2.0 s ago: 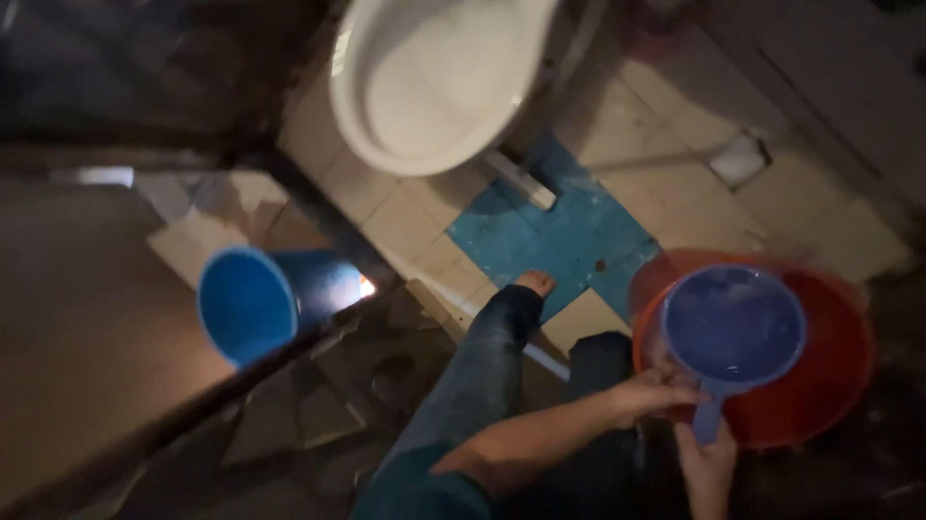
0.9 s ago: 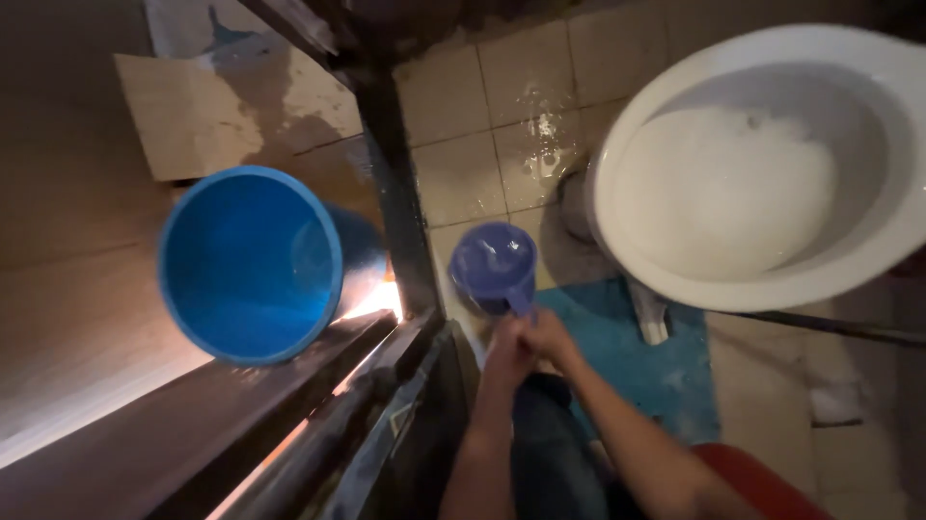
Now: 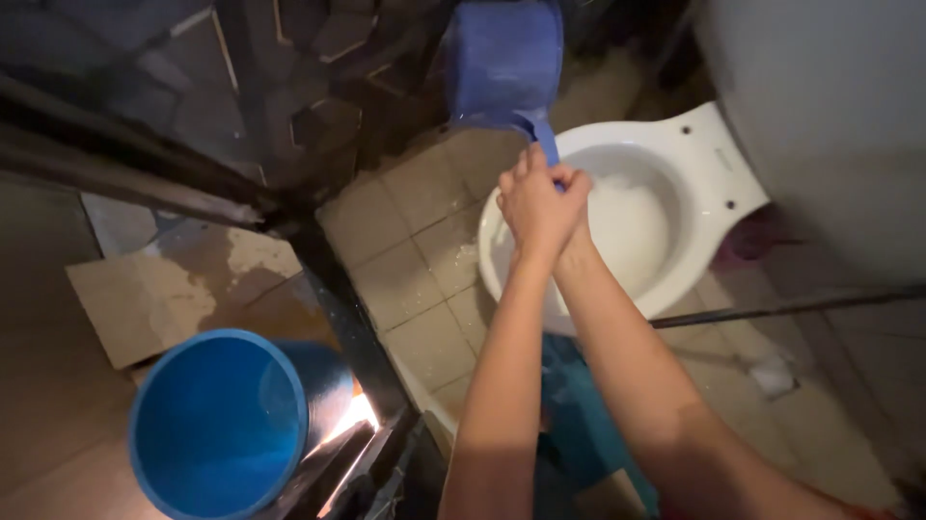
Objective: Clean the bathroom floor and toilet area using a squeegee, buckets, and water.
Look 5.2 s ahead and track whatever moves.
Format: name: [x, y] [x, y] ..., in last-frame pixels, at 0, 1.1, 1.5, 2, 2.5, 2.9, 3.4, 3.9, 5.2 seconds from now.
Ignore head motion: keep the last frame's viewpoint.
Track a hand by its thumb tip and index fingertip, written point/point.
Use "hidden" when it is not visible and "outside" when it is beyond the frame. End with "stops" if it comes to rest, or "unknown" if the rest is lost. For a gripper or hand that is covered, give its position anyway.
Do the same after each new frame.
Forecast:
purple-blue plastic water dipper: [505, 69] outside outside outside outside outside outside outside outside
left hand: [580, 176]/[537, 146] outside outside outside outside outside outside outside [778, 516]/[774, 504]
right hand: [534, 177]/[517, 185] outside outside outside outside outside outside outside outside

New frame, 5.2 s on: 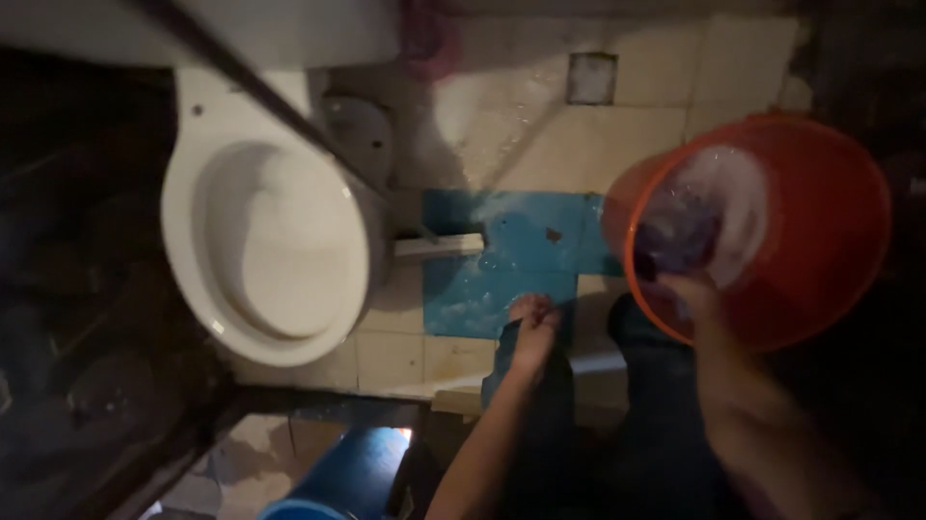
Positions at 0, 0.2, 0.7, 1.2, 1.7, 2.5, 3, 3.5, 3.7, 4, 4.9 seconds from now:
purple-blue plastic water dipper: [677, 235] [682, 246] [651, 255] [468, 404] outside outside [394, 425] [503, 282] [595, 250] [651, 231] [664, 173]
red plastic bucket: [752, 231] [752, 231] [752, 231] [752, 231] [752, 231] [752, 231] [752, 231] [752, 231] [752, 231] [752, 231] [683, 198]
left hand: [552, 311]/[550, 300] [559, 299]/[551, 285] [563, 280]/[556, 270] [444, 365]/[450, 362] [434, 463]/[426, 458] [408, 475]/[406, 466] [435, 347]/[440, 339] [487, 251]/[486, 236] [550, 253]/[540, 232] [597, 248]/[570, 238] [590, 257]/[561, 245]
right hand: [657, 276]/[668, 272] [667, 302]/[670, 301] [693, 364]/[702, 352] [554, 453]/[560, 429] outside outside [483, 482]/[488, 456] [593, 377]/[596, 346] [633, 351]/[653, 334] [660, 302]/[676, 287] [697, 252]/[701, 239]

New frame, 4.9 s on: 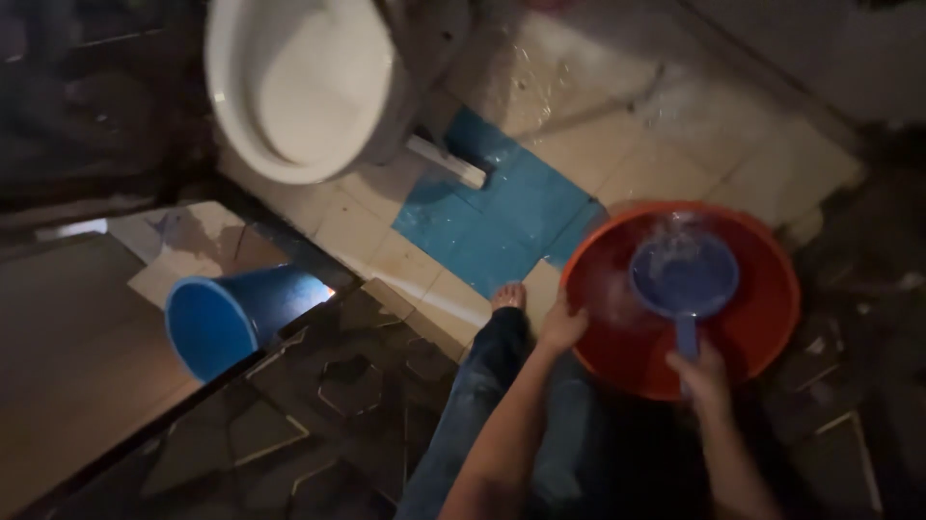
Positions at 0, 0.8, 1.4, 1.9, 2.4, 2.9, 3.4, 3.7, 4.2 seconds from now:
purple-blue plastic water dipper: [684, 274] [196, 257] [64, 141] [364, 192] [445, 287] [505, 271] [507, 246] [454, 270] [237, 371]
red plastic bucket: [680, 300] [619, 326] [619, 326] [619, 326] [647, 319] [643, 312] [647, 297] [610, 276] [435, 287]
left hand: [583, 308]/[564, 282] [249, 221]/[253, 219] [217, 136]/[225, 123] [366, 269]/[361, 253] [477, 329]/[473, 329] [534, 308]/[530, 303] [539, 291]/[544, 289] [509, 305]/[514, 301] [305, 383]/[314, 364]
right hand: [668, 355]/[676, 345] [245, 368]/[266, 348] [181, 263]/[156, 233] [357, 337]/[374, 305] [571, 400]/[572, 394] [612, 395]/[614, 388] [616, 388]/[612, 384] [628, 373]/[638, 364] [461, 380]/[466, 360]

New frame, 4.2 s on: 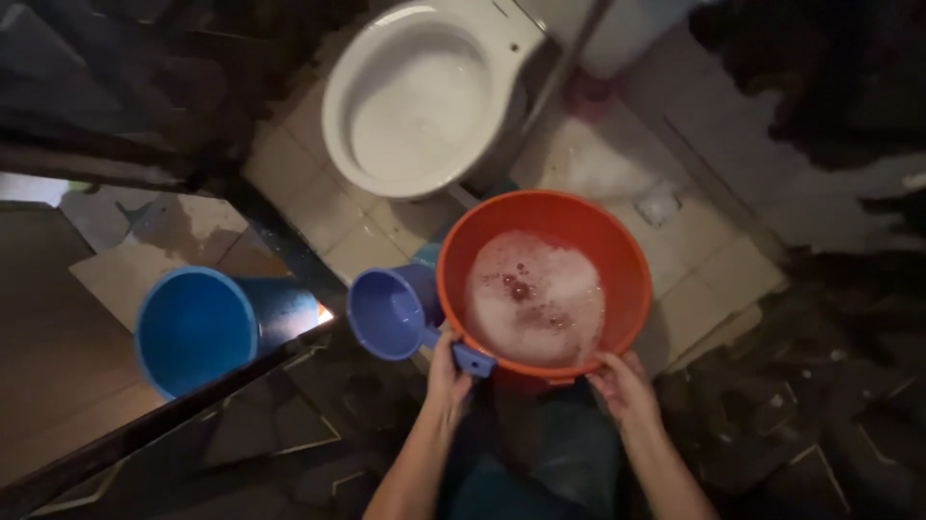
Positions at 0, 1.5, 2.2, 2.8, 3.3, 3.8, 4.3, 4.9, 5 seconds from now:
purple-blue plastic water dipper: [394, 312] [270, 173] [264, 178] [293, 156] [294, 156] [285, 205] [303, 194] [302, 181] [301, 184]
red plastic bucket: [544, 286] [463, 229] [467, 227] [477, 208] [477, 210] [469, 213] [480, 212] [479, 192] [477, 198]
left hand: [458, 334]/[463, 320] [327, 155]/[332, 158] [322, 178]/[329, 187] [337, 122]/[341, 127] [343, 132]/[345, 136] [339, 209]/[346, 209] [340, 160]/[344, 162] [336, 142]/[341, 140] [335, 150]/[341, 149]
right hand: [605, 354]/[606, 339] [482, 106]/[475, 117] [495, 138]/[487, 152] [463, 44]/[463, 60] [471, 56]/[472, 69] [495, 162]/[490, 172] [444, 51]/[445, 68] [430, 22]/[432, 38] [437, 33]/[438, 50]

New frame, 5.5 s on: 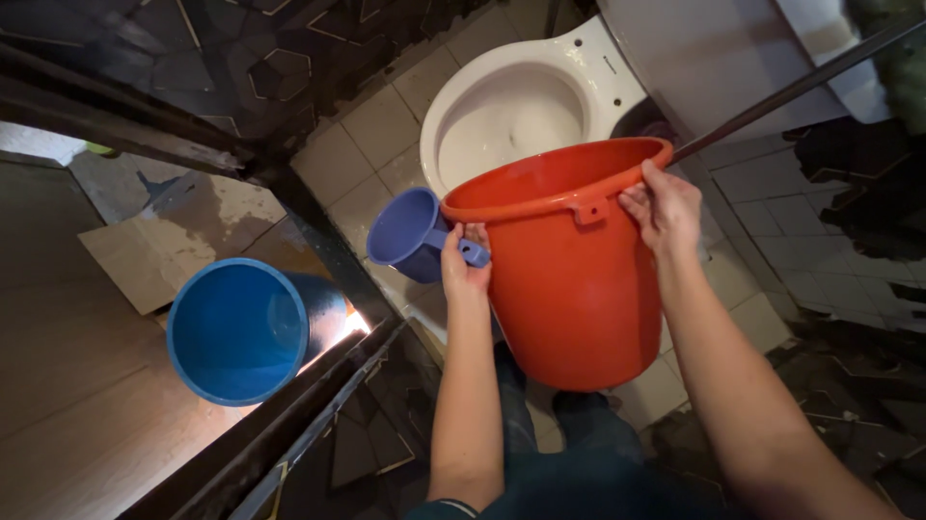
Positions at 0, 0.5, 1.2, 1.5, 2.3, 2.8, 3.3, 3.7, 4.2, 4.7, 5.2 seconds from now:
purple-blue plastic water dipper: [412, 235] [414, 234] [425, 277] [494, 317] [679, 284] [835, 288] outside outside outside outside outside
red plastic bucket: [569, 260] [574, 256] [568, 260] [628, 307] [738, 350] [881, 370] stops
left hand: [457, 227]/[462, 228] [457, 199]/[462, 201] [475, 282]/[483, 291] [553, 345]/[544, 345] [703, 348]/[695, 350] [817, 374]/[796, 365] outside outside outside outside [911, 401]/[913, 382]
right hand: [649, 163]/[645, 178] [636, 119]/[632, 135] [651, 262]/[651, 256] [689, 384]/[698, 369] [711, 417]/[712, 418] outside outside outside outside outside [915, 387]/[889, 392]

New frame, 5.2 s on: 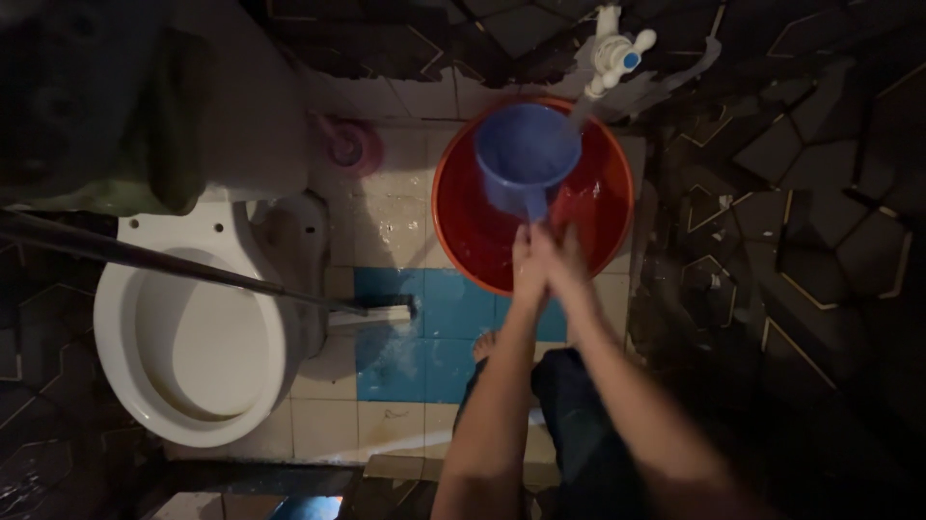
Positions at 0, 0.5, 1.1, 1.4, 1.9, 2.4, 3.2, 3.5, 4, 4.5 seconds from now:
purple-blue plastic water dipper: [527, 157] [622, 134] [607, 137] [604, 148] [592, 286] [728, 331] [622, 195] [614, 202] [581, 202] [594, 165]
left hand: [553, 236]/[543, 216] [572, 249]/[572, 245] [527, 251]/[530, 245] [518, 252]/[523, 248] [521, 274]/[523, 267] [618, 348]/[617, 324] [539, 323]/[539, 316] [518, 321]/[518, 314] [487, 332]/[487, 321] [474, 338]/[473, 328]
right hand: [539, 226]/[558, 229] [584, 210]/[583, 203] [590, 218]/[593, 212] [597, 222]/[601, 220] [618, 360]/[630, 341] [720, 412]/[736, 418] [603, 248]/[603, 248] [614, 254]/[622, 264] [596, 244]/[604, 249] [596, 196]/[606, 201]

